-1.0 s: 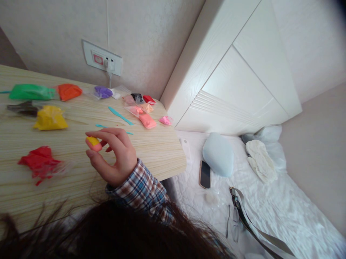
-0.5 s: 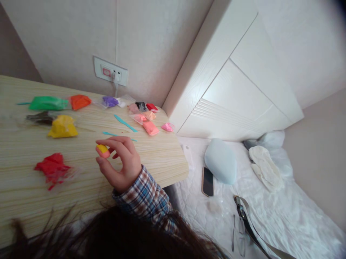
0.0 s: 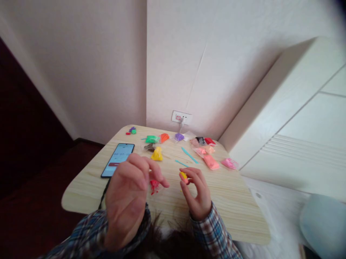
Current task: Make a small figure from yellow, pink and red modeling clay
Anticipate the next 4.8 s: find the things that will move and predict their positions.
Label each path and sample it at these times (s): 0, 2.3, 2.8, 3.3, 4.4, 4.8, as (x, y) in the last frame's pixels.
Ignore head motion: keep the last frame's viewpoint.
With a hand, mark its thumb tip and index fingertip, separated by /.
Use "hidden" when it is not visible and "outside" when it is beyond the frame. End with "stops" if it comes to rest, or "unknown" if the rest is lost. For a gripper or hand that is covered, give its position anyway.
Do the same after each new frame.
small yellow and pink clay figure: (184, 177) (185, 178) (186, 176) (178, 166) (176, 171) (176, 170)
right hand: (184, 182)/(180, 172) (185, 182)/(181, 172) (182, 182)/(185, 170) (188, 182)/(185, 180) (191, 177)/(190, 179) (200, 170)/(199, 171)

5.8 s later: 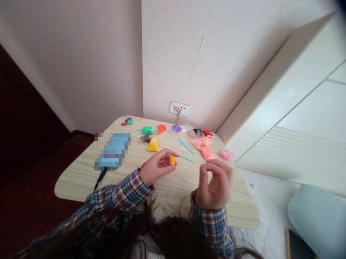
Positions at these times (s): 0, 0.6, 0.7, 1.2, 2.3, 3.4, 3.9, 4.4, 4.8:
right hand: (199, 166)/(198, 166) (201, 169)/(199, 169) (195, 164)/(192, 165) (184, 165)/(182, 165) (179, 163)/(177, 164) (176, 168)/(177, 167) (177, 168)/(176, 168) stops

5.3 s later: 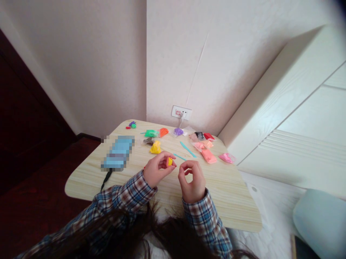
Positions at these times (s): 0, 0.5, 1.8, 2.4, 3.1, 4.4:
right hand: (182, 168)/(181, 168) (179, 170)/(178, 170) (181, 171)/(180, 171) (181, 171)/(180, 171) (180, 171)/(179, 173) (176, 174)/(174, 177)

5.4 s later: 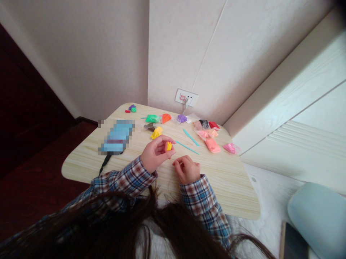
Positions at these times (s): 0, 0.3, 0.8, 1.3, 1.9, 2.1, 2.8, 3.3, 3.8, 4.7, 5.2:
right hand: (176, 161)/(174, 165) (179, 159)/(177, 163) (180, 160)/(180, 163) (182, 159)/(182, 163) (184, 158)/(184, 162) (187, 157)/(187, 161) (185, 158)/(184, 162) (187, 158)/(187, 162) (185, 159)/(184, 162) (186, 158)/(186, 162) (189, 157)/(188, 164)

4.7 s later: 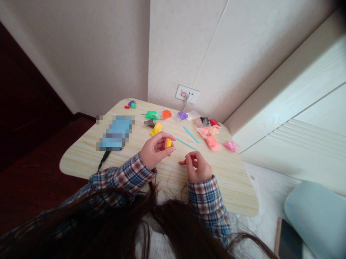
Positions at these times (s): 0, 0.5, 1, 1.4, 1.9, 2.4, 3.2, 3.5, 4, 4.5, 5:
small yellow and pink clay figure: (169, 143) (169, 143) (175, 144) (177, 149) (181, 154) (182, 155) (181, 155) (181, 155) (181, 154) stops
left hand: (177, 151)/(174, 142) (177, 151)/(174, 142) (180, 150)/(179, 140) (180, 155)/(179, 146) (183, 159)/(181, 152) (182, 160)/(181, 154) (183, 159)/(182, 153) (182, 158)/(182, 153) (182, 158)/(181, 152) stops
right hand: (186, 155)/(185, 159) (189, 154)/(188, 161) (191, 156)/(190, 159) (190, 157)/(188, 158) (192, 157)/(188, 155) (188, 158)/(185, 153) (188, 159)/(184, 153) (188, 159)/(184, 151) (194, 162)/(188, 154) stops

